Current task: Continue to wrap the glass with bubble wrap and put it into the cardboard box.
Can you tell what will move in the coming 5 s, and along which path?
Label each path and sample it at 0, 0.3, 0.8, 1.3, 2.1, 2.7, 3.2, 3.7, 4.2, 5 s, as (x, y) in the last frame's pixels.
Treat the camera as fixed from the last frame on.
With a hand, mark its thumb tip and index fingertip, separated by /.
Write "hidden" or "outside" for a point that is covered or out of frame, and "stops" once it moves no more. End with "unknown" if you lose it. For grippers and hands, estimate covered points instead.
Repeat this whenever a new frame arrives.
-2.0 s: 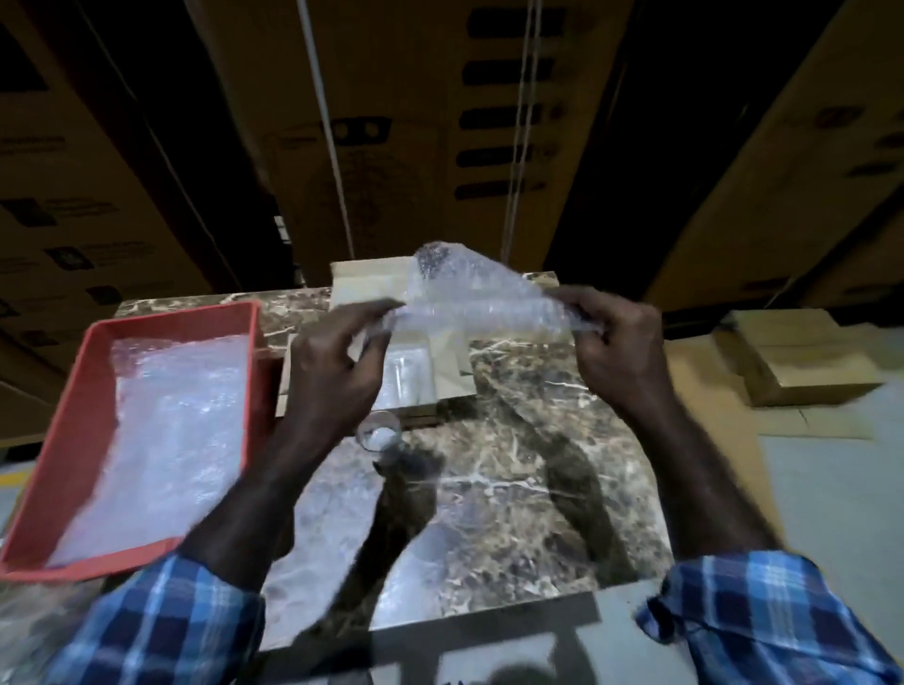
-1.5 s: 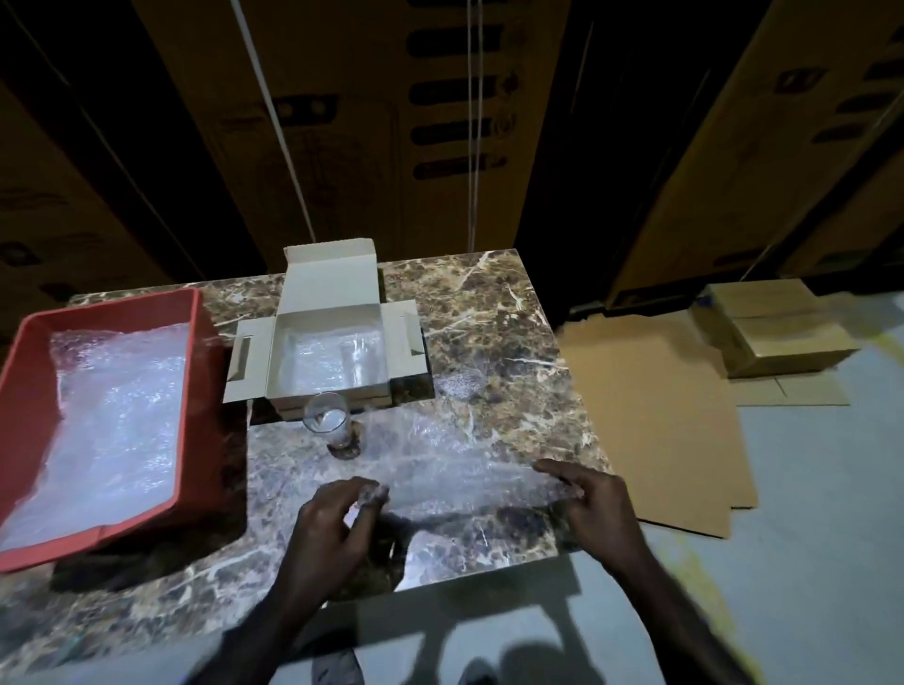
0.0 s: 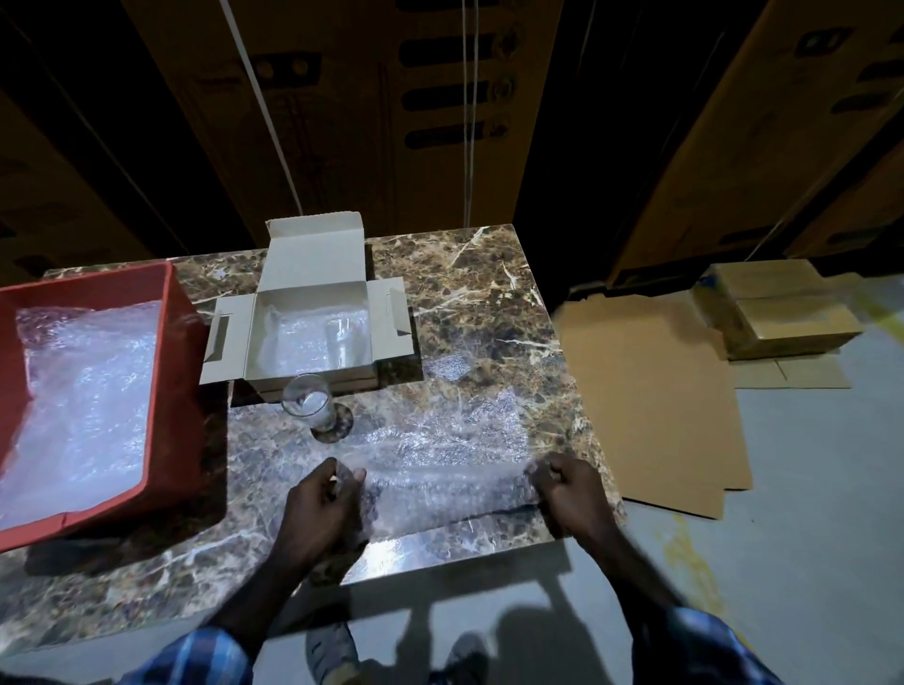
bubble wrap sheet: (441, 473) (434, 459) (436, 456) (435, 450) (430, 454) (432, 448) (430, 449) (416, 463) (419, 459) (409, 459)
left hand: (361, 475)/(346, 497) (353, 450)/(341, 450) (360, 453)/(336, 460) (406, 466)/(404, 429) (421, 491)/(405, 448) (433, 522)/(420, 480) (411, 512)/(410, 495) (344, 491)/(339, 508) (340, 452)/(331, 452) (397, 486)/(390, 450)
right hand: (531, 469)/(533, 486) (508, 427)/(522, 447) (508, 419)/(521, 425) (429, 460)/(426, 425) (440, 476)/(451, 433) (467, 484)/(465, 483) (475, 481)/(466, 477) (500, 461)/(502, 469) (502, 442)/(507, 451) (414, 488)/(415, 455)

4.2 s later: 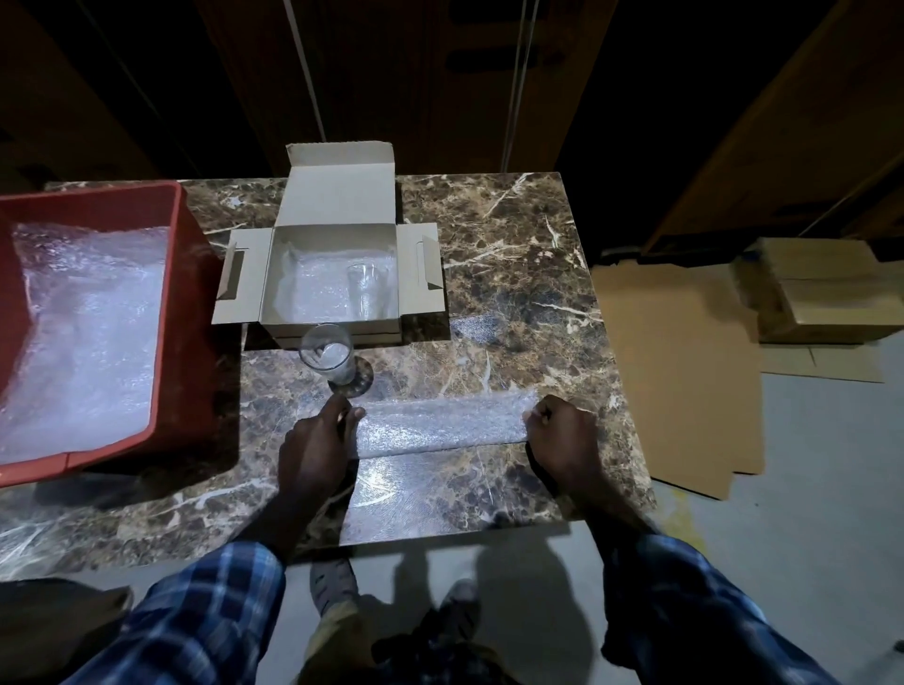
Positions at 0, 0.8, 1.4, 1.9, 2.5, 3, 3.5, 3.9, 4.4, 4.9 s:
left hand: (358, 409)/(348, 407) (416, 450)/(411, 411) (402, 462)/(396, 429) (366, 439)/(367, 427) (354, 413)/(344, 419) (352, 419)/(349, 406) (359, 423)/(361, 403) (415, 456)/(406, 408) (420, 455)/(418, 409) (425, 458)/(419, 410)
right hand: (530, 414)/(535, 424) (434, 453)/(436, 418) (498, 450)/(491, 434) (497, 437)/(502, 415) (519, 399)/(525, 404) (403, 449)/(400, 413) (475, 429)/(498, 393) (482, 428)/(506, 391) (517, 401)/(536, 399) (504, 388)/(530, 391)

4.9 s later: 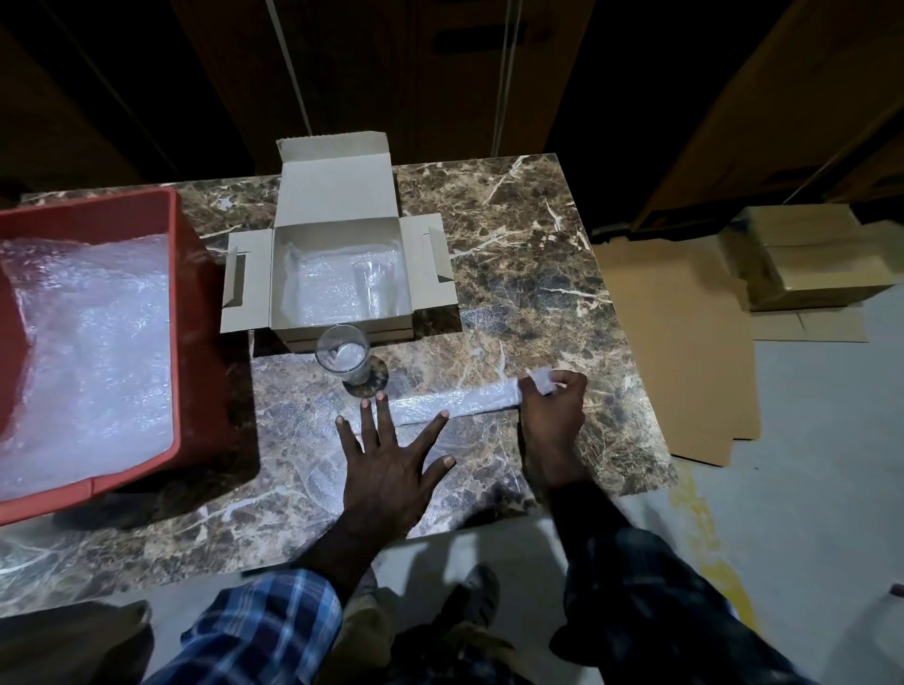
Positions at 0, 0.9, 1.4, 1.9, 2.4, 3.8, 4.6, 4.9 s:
bubble wrap sheet: (455, 401) (389, 401) (394, 410) (394, 411) (405, 411) (380, 402) (380, 411) (385, 415)
left hand: (450, 453)/(439, 404) (356, 416)/(359, 416) (351, 407)/(351, 436) (358, 421)/(347, 414) (393, 448)/(381, 406) (392, 460)/(387, 426) (365, 450)/(367, 418) (364, 454)/(366, 421)
right hand: (522, 377)/(547, 378) (444, 412)/(432, 391) (442, 412)/(430, 391) (424, 408)/(433, 396) (429, 412)/(440, 397) (396, 415)/(396, 399) (386, 422)/(384, 424) (384, 417)/(403, 418)

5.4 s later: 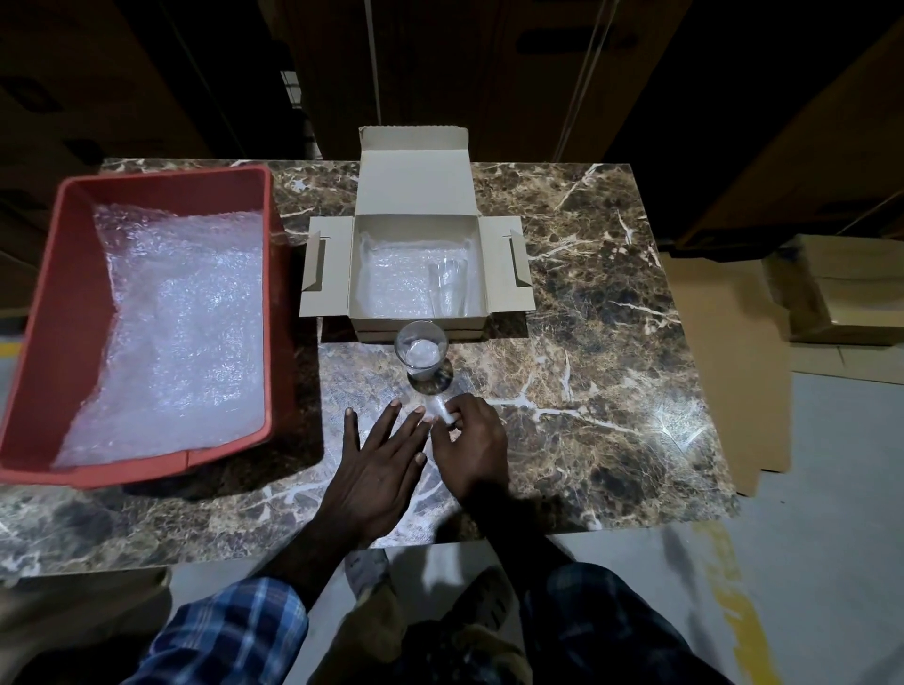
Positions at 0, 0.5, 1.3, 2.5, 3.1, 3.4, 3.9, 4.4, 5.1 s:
bubble wrap sheet: (439, 410) (417, 420) (418, 344) (412, 350) (408, 349) (414, 349) (415, 350) stops
left hand: (418, 455)/(424, 419) (402, 435)/(406, 405) (418, 361)/(399, 316) (422, 367)/(409, 326) (424, 369)/(408, 323) (430, 367)/(411, 324) (429, 368)/(410, 322) (365, 374)/(358, 338) (177, 419)/(176, 387)
right hand: (440, 420)/(447, 416) (421, 434)/(415, 425) (440, 336)/(433, 314) (424, 338)/(423, 330) (411, 335)/(413, 316) (421, 336)/(425, 319) (425, 348)/(428, 327) (390, 312)/(384, 305) (214, 419)/(212, 411)

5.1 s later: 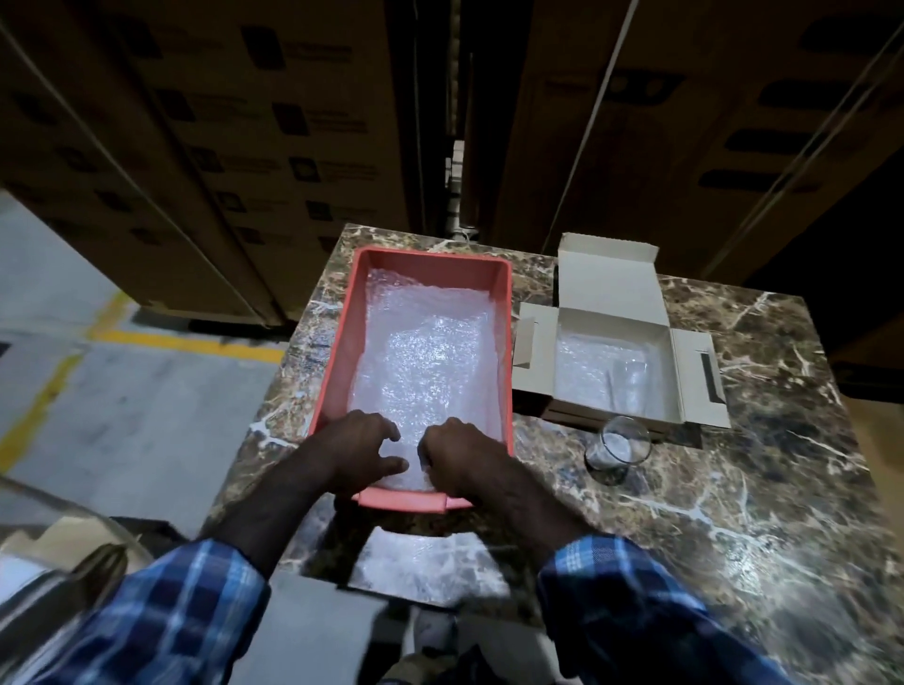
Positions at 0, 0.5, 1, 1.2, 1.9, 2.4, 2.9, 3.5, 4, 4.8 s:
bubble wrap sheet: (424, 379) (417, 381) (487, 314) (607, 302) outside (803, 556) (776, 542) (723, 519) (713, 520) (706, 517)
left hand: (407, 457)/(399, 426) (395, 385)/(389, 401) (479, 272)/(498, 255) (610, 240)/(612, 248) (840, 517)/(879, 527) (746, 587)/(724, 601) (732, 512)/(725, 547) (683, 490)/(657, 473) (662, 496)/(647, 479) (686, 532)/(661, 479)
right hand: (435, 464)/(428, 455) (417, 391)/(429, 371) (614, 291)/(582, 261) (747, 292)/(711, 262) outside outside (874, 551)/(829, 541) (803, 497)/(787, 490) (773, 522)/(785, 509) (753, 537)/(782, 506)

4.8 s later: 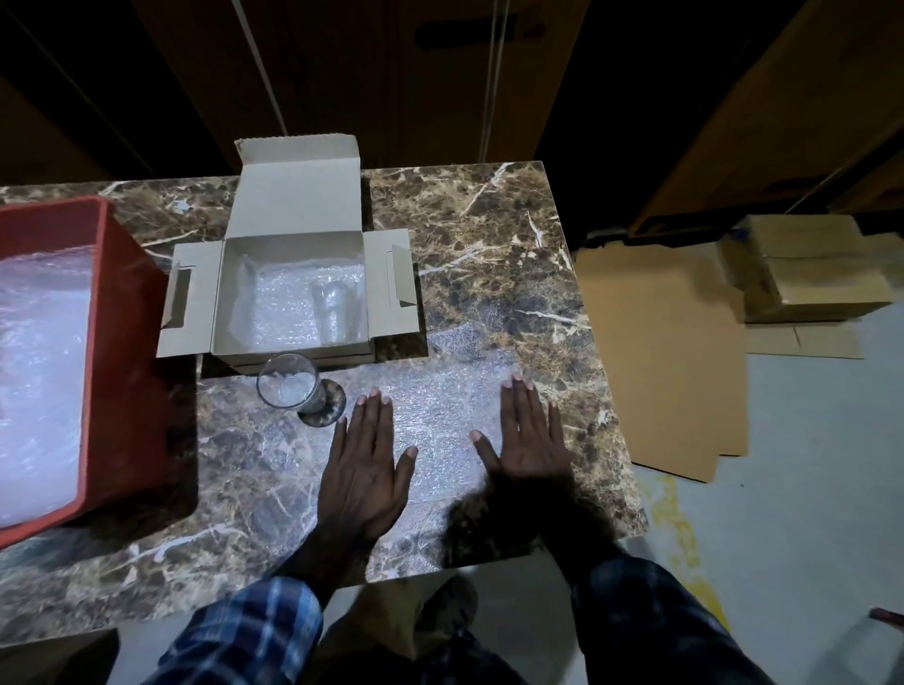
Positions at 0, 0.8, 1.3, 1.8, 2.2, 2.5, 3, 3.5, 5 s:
bubble wrap sheet: (438, 424) (440, 421) (440, 422) (441, 453) (441, 442) (438, 437) (442, 428) (442, 436) (435, 424)
left hand: (406, 449)/(382, 402) (424, 480)/(413, 424) (416, 494)/(421, 469) (387, 495)/(390, 508) (369, 429)/(356, 453) (367, 424)/(354, 431) (424, 461)/(425, 421) (414, 471)/(395, 416) (370, 426)/(353, 433)
right hand: (477, 430)/(511, 389) (469, 483)/(477, 429) (491, 496)/(486, 471) (495, 499)/(507, 492) (510, 431)/(526, 450) (499, 404)/(512, 410) (437, 457)/(434, 423) (471, 450)/(490, 401) (495, 397)/(514, 390)

